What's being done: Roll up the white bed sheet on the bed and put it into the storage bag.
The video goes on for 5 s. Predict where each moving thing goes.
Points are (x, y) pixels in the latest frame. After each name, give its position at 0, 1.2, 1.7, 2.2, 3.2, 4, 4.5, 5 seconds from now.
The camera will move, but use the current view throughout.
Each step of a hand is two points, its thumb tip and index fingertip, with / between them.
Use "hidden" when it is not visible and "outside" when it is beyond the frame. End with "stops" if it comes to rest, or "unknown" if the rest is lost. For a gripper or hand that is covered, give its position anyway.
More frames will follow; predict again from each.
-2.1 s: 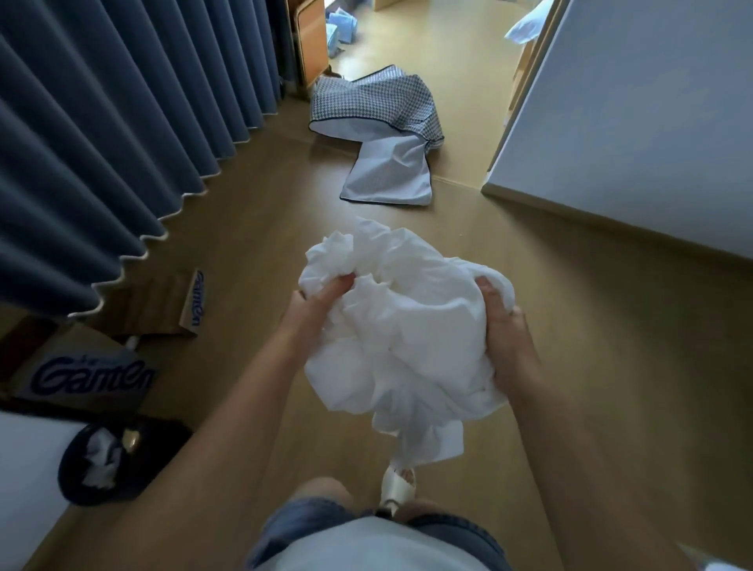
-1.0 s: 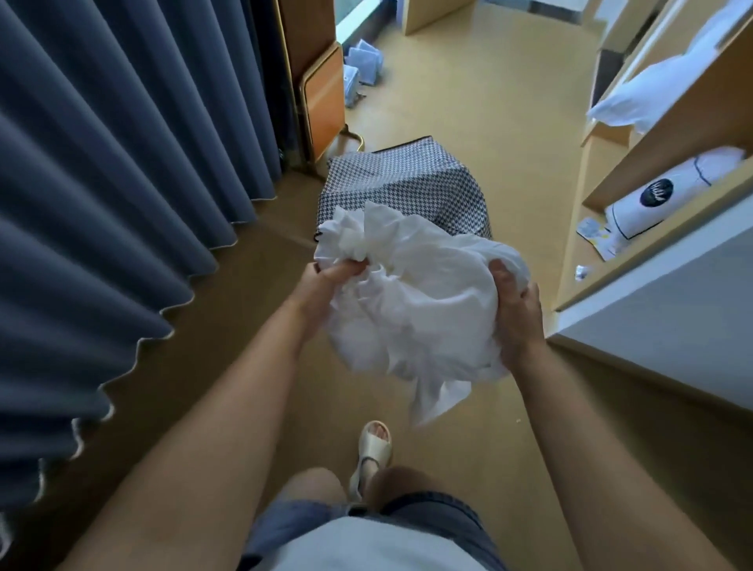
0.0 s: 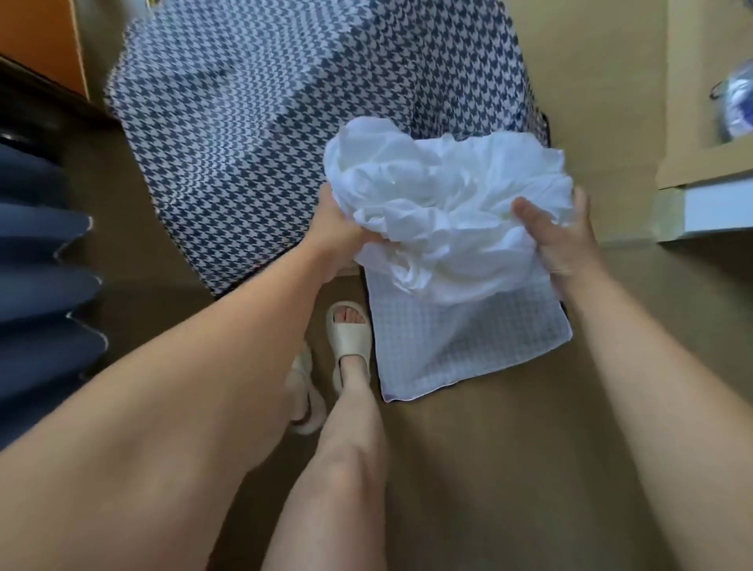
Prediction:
white bed sheet bundle: (449, 212) (431, 216) (417, 208) (359, 154) (325, 156) (342, 197) (360, 149) (102, 146)
houndstooth storage bag: (329, 94) (329, 94) (257, 170) (305, 101) (313, 89) (348, 243) (275, 159) (255, 46)
left hand: (398, 225)/(382, 186) (302, 214)/(306, 152) (294, 160)/(299, 167) (253, 57)/(249, 75) (224, 104)/(232, 103) (321, 228)/(316, 214) (292, 209)/(292, 212) (125, 131)/(8, 94)
right hand: (505, 203)/(538, 189) (347, 232)/(379, 202) (363, 221)/(384, 191) (332, 144)/(336, 131) (300, 199)/(329, 186) (335, 271)/(353, 240) (320, 236)/(324, 184) (283, 148)/(275, 111)

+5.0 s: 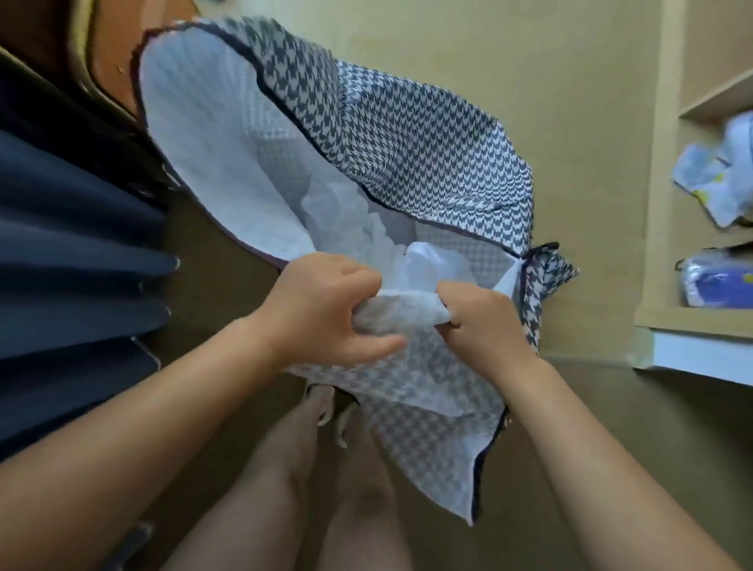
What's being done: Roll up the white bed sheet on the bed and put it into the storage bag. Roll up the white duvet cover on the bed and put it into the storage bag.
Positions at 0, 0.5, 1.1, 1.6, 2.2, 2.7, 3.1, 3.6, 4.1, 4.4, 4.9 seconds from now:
houndstooth storage bag: (388, 206) (283, 158) (24, 4) (188, 160) (293, 160) (293, 160) hidden hidden hidden hidden hidden
left hand: (398, 335)/(350, 310) (112, 231)/(92, 237) outside (8, 133)/(39, 146) (413, 414)/(428, 387) outside outside outside outside outside outside
right hand: (431, 315)/(447, 310) (320, 316)/(323, 290) outside (146, 290)/(170, 277) (493, 455)/(492, 426) outside outside outside outside outside outside

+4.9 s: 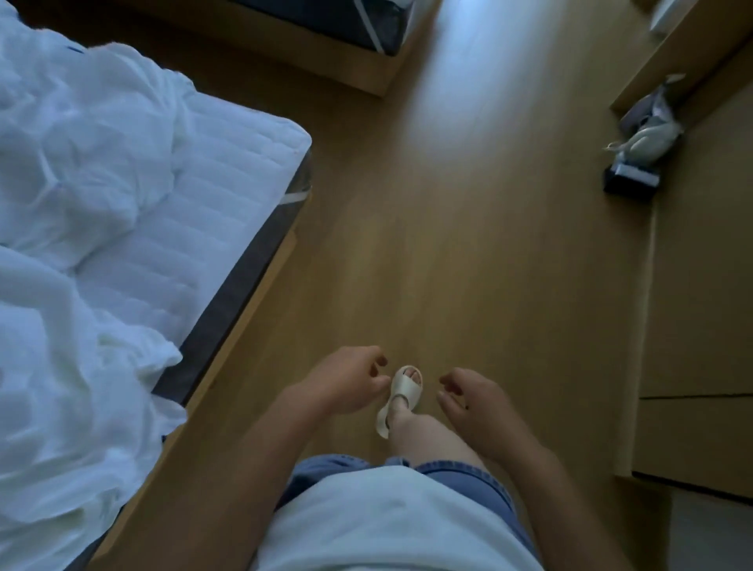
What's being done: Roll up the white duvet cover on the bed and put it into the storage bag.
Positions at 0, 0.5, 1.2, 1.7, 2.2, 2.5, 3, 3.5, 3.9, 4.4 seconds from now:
left hand: (391, 375)/(387, 359) (388, 131)/(384, 137) outside outside outside outside outside outside outside outside
right hand: (437, 388)/(436, 382) (432, 128)/(431, 131) outside outside outside outside outside outside outside outside

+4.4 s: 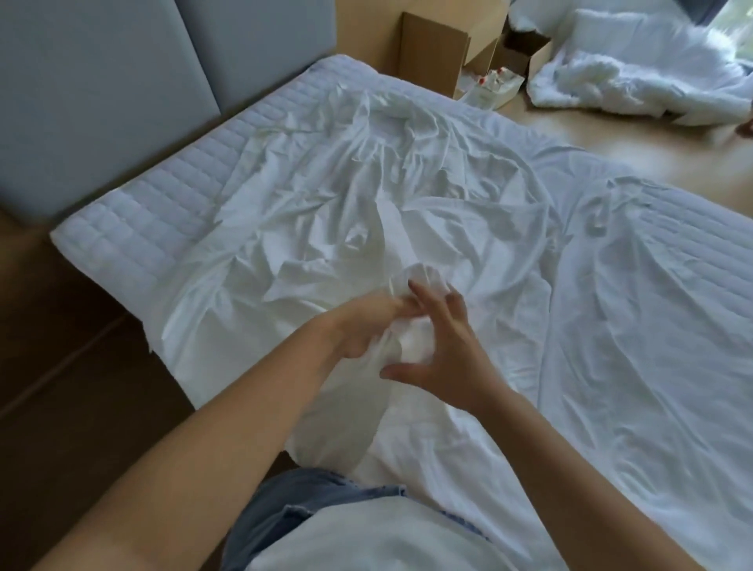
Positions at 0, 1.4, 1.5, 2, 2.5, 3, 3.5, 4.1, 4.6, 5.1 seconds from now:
white duvet cover: (365, 241) (355, 222) (354, 216) (346, 214) (337, 208) (345, 248) (347, 252) (355, 287) (339, 286) (357, 329)
left hand: (430, 305)/(438, 310) (409, 282)/(396, 252) (407, 312)/(397, 216) (389, 271)/(385, 248) (378, 305)/(389, 212) (368, 266)/(374, 230) (353, 281)/(361, 269) (373, 323)/(377, 287) (340, 340)/(350, 337) (357, 389)/(351, 328)
right hand: (377, 376)/(408, 276) (412, 285)/(410, 257) (420, 289)/(426, 283) (421, 265)/(444, 228) (394, 278)/(399, 235) (382, 275)/(405, 261) (382, 301)/(382, 257) (382, 344)/(389, 287) (369, 370)/(345, 311) (363, 376)/(368, 331)

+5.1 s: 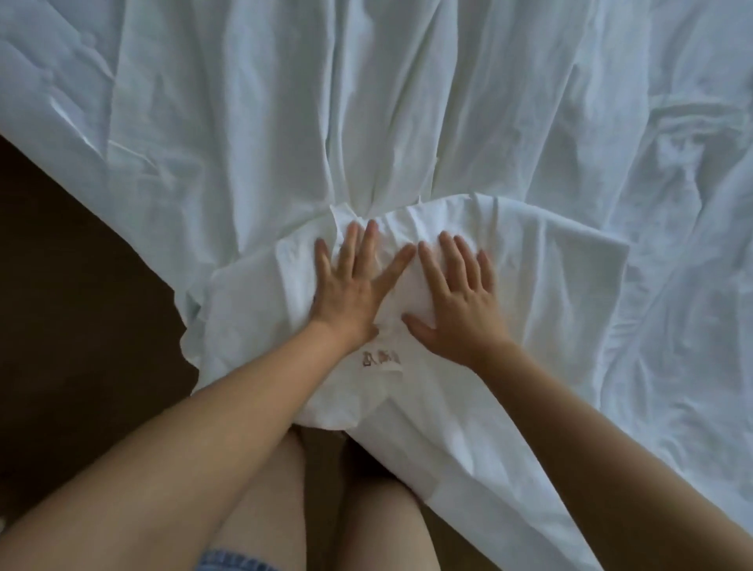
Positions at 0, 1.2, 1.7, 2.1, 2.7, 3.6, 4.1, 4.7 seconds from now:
white duvet cover: (394, 218) (393, 260) (381, 243) (394, 178) (408, 128) (384, 283) (370, 250) (406, 154)
left hand: (387, 321)/(403, 237) (341, 330)/(385, 296) (357, 314)/(368, 252) (380, 256)/(408, 173) (383, 218)/(422, 129) (332, 314)/(366, 292) (355, 332)/(373, 270) (431, 147)/(433, 87)
right hand: (404, 312)/(425, 241) (421, 349)/(417, 321) (397, 337)/(374, 270) (406, 183)/(427, 134) (419, 183)/(433, 109) (367, 402)/(380, 312) (389, 320)/(384, 221) (432, 208)/(465, 117)

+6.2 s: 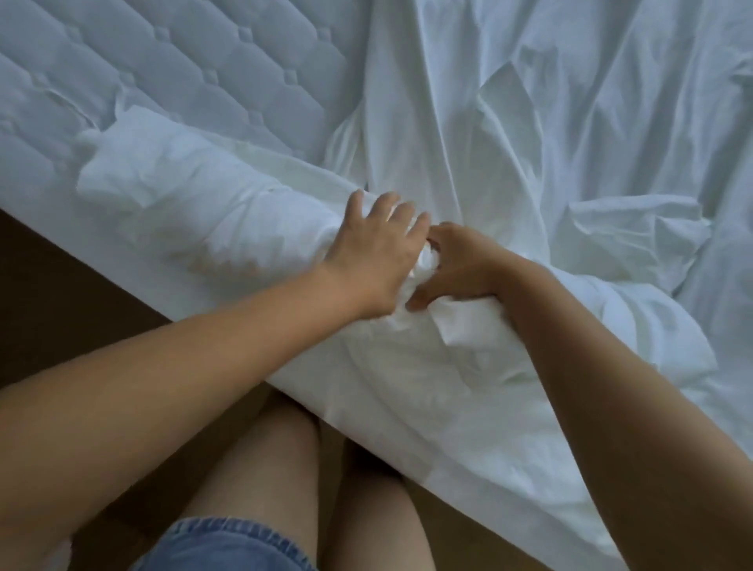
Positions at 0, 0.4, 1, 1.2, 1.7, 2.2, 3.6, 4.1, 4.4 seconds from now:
white duvet cover: (400, 265) (408, 236) (419, 179) (440, 185) (494, 204) (350, 176) (357, 221) (503, 238) (537, 272)
left hand: (398, 273)/(417, 213) (397, 295)/(449, 225) (480, 263)/(522, 146) (480, 264)/(549, 153) (477, 277)/(505, 201) (378, 252)/(367, 123) (225, 146)/(219, 151) (572, 268)/(556, 261) (577, 288)/(555, 282)
right hand: (402, 307)/(410, 261) (417, 313)/(462, 241) (487, 231)/(511, 176) (614, 254)/(648, 273) (597, 158)/(593, 138) (359, 238)/(350, 199) (347, 279)/(375, 183) (454, 328)/(490, 284) (512, 343)/(613, 259)

